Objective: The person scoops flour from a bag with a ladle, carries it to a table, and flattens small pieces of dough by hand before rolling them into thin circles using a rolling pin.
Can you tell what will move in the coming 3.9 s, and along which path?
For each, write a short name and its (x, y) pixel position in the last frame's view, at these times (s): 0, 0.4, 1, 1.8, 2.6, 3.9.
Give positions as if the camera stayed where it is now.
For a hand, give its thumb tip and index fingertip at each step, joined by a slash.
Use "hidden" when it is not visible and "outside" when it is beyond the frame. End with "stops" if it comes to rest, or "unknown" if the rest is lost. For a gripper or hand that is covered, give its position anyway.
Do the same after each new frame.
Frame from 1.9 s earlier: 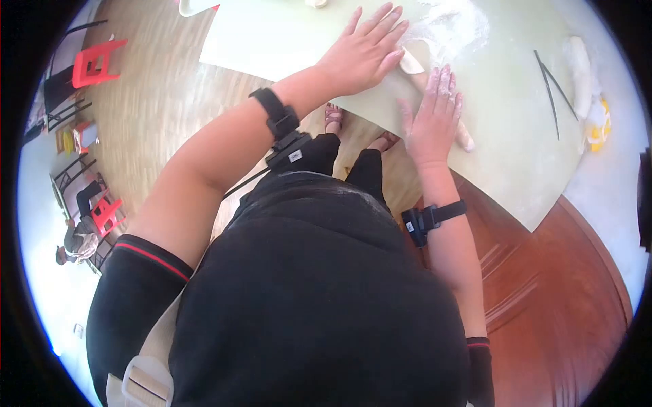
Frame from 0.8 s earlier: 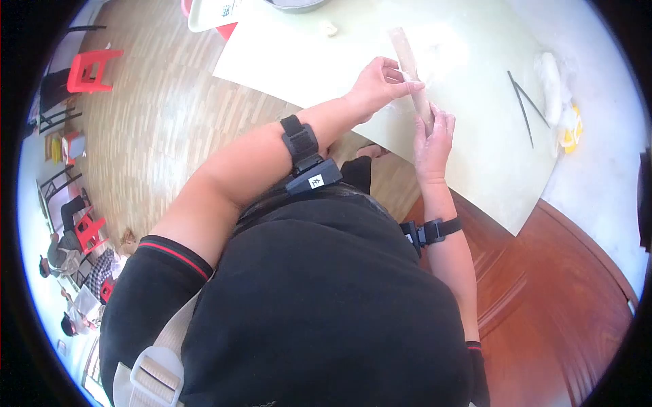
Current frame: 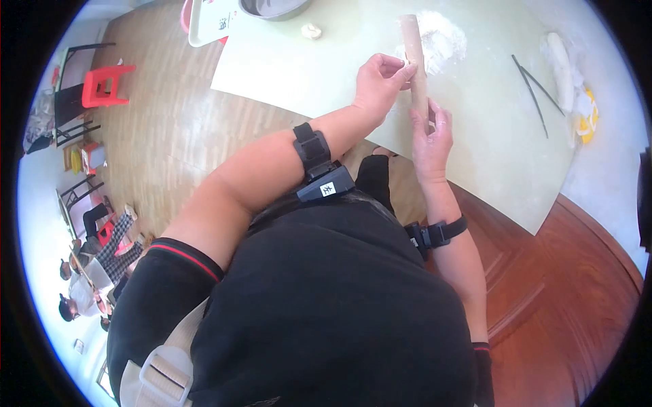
wooden rolling pin: (418, 76) (419, 100) (434, 88) (419, 91) (430, 76) (417, 102)
flat dough circle: (406, 67) (403, 68) (401, 80) (403, 77) (403, 77) (397, 89)
left hand: (412, 67)/(401, 65) (389, 62)/(383, 63) (383, 106)/(397, 91) (385, 97)/(393, 64) (401, 49)/(401, 26) (369, 106)/(382, 73)
right hand: (412, 112)/(426, 100) (424, 110)/(414, 101) (438, 125)/(444, 112) (422, 86)/(431, 61) (437, 49)/(450, 29) unknown

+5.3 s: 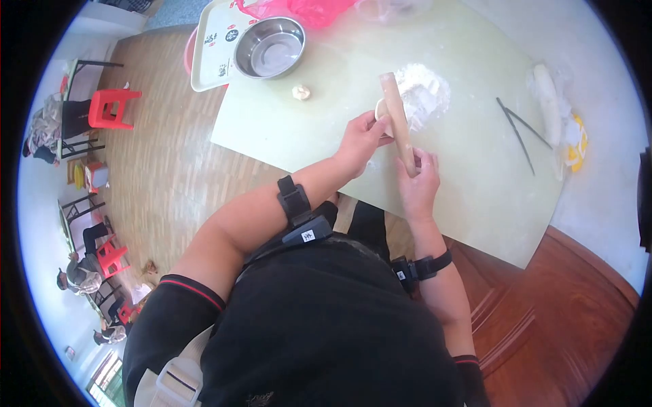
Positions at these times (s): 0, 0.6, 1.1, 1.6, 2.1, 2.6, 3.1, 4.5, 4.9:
wooden rolling pin: (399, 124) (425, 161) (397, 139) (395, 142) (404, 132) (405, 127) (395, 143) (407, 121) (423, 114)
flat dough circle: (382, 112) (390, 129) (373, 125) (370, 122) (370, 117) (370, 117) (370, 117) (370, 117) (377, 116)
left hand: (387, 117)/(393, 118) (382, 124)/(382, 120) (359, 158)/(375, 136) (356, 159)/(371, 141) (353, 161)/(368, 142) (355, 160)/(369, 140) (352, 159)/(366, 141) (369, 159)/(374, 129) (363, 154)/(374, 129)
right hand: (400, 161)/(412, 150) (424, 173)/(416, 161) (402, 162)/(410, 139) (382, 133)/(398, 107) (399, 115)/(413, 89) (409, 114)/(422, 93) (386, 145)/(390, 127) (414, 106)/(425, 86) (420, 130)/(427, 112)

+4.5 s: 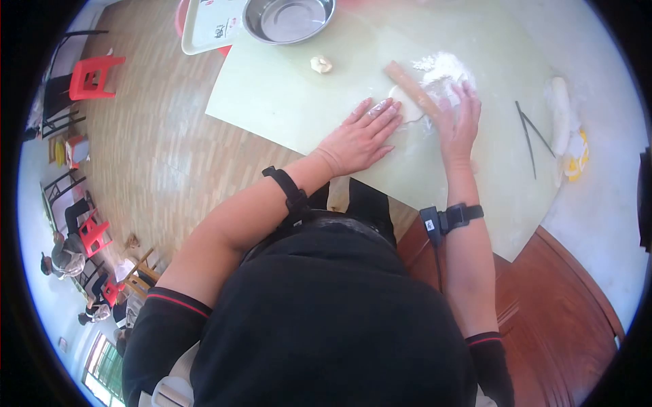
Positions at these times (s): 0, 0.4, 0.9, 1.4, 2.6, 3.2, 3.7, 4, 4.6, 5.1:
wooden rolling pin: (436, 114) (454, 110) (466, 171) (466, 161) (463, 150) (439, 150) (448, 141) (444, 141) (446, 132) (450, 132)
flat dough circle: (405, 105) (411, 106) (410, 119) (413, 127) (410, 115) stops
left hand: (390, 148)/(399, 116) (383, 141)/(400, 117) (407, 102)/(402, 86) (412, 117)/(404, 107) (403, 120)/(395, 101) (378, 141)/(397, 126) stops
right hand: (447, 100)/(461, 82) (447, 125)/(458, 109) (460, 175)/(471, 165) (460, 161)/(472, 150) (456, 151)/(468, 138) (426, 148)/(437, 127) (433, 114)/(449, 92) (430, 135)/(439, 115) (432, 108)/(448, 87) (436, 134)/(445, 114)

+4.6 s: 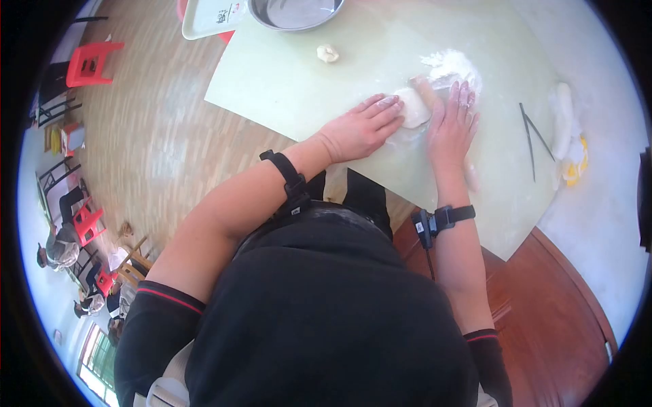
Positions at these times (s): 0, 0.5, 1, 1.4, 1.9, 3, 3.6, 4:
wooden rolling pin: (450, 129) (454, 129) (466, 176) (468, 177) (445, 149) (457, 123) (461, 135) (444, 141)
flat dough circle: (411, 108) (411, 108) (417, 118) (418, 132) (418, 110) (416, 106) (417, 116) (411, 113)
left hand: (381, 135)/(401, 118) (381, 132)/(400, 116) (414, 107)/(414, 97) (418, 123)/(414, 116) (389, 139)/(414, 123) (386, 140)/(405, 123) (388, 148)/(411, 133) (381, 153)/(406, 136)
right hand: (438, 104)/(455, 84) (440, 130)/(450, 111) (457, 174)/(471, 162) (457, 171)/(473, 158) (434, 150)/(444, 130) (459, 88)/(476, 71) (454, 136)/(462, 118) (427, 131)/(444, 107)

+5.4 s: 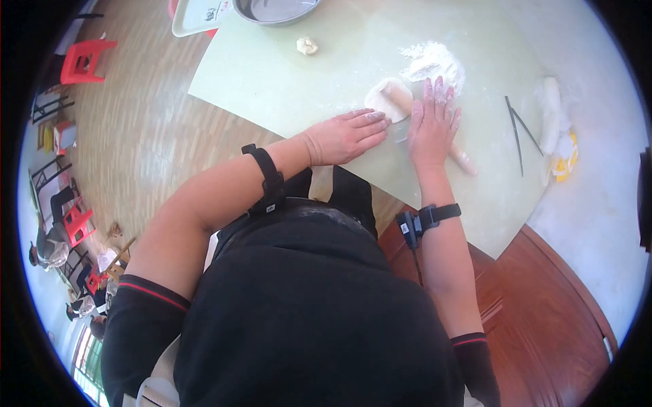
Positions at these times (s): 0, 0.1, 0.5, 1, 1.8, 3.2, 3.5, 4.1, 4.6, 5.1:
wooden rolling pin: (433, 126) (435, 122) (436, 115) (452, 152) (437, 138) (445, 137) (446, 137) (453, 124) (451, 129) (450, 133)
flat dough circle: (388, 101) (388, 101) (388, 101) (389, 103) (406, 113) (401, 107) stops
left hand: (362, 147)/(384, 130) (362, 146)/(383, 130) (361, 144)/(381, 129) (364, 139)/(384, 125) (370, 143)/(392, 124) (373, 138)/(391, 116) (375, 139)/(388, 114) (372, 137)/(385, 113) (371, 137)/(386, 115) (367, 137)/(382, 118)
right hand: (416, 105)/(427, 81) (423, 96)/(434, 72) (433, 87)/(445, 67) (448, 159)/(459, 142) (425, 138)/(431, 119) (429, 133)/(434, 110) (421, 119)/(433, 93) (437, 92)/(449, 69) (434, 125)/(438, 103) (421, 118)/(429, 92)

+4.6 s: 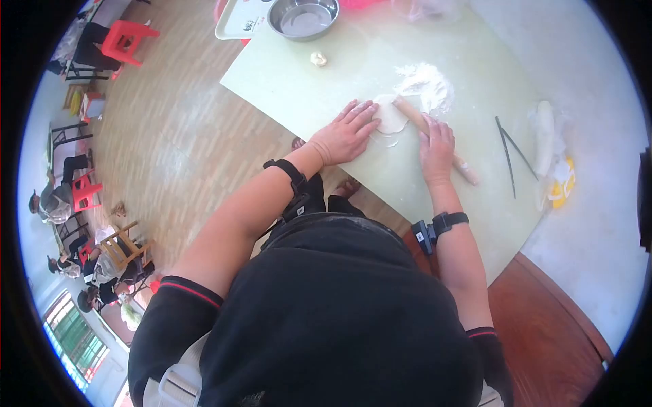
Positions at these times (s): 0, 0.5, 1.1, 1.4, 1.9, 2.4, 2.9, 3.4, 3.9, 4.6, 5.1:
flat dough circle: (388, 114) (388, 114) (388, 114) (388, 114) (400, 106) (399, 119) (393, 117) stops
left hand: (364, 139)/(378, 120) (361, 140)/(375, 123) (361, 139)/(373, 122) (362, 139)/(375, 123) (395, 134)/(401, 124) (373, 147)/(391, 133) (370, 147)/(389, 132) (370, 140)/(391, 124) (366, 148)/(386, 135) (363, 153)/(381, 138) (362, 152)/(382, 137)
right hand: (422, 135)/(425, 114) (410, 127)/(417, 104) (426, 106)/(437, 86) (420, 114)/(431, 92) (442, 141)/(448, 125) (428, 156)/(436, 138) (416, 123)/(430, 102) (432, 104)/(444, 86) (425, 138)/(429, 118) (421, 112)/(432, 90) (436, 104)/(444, 86)

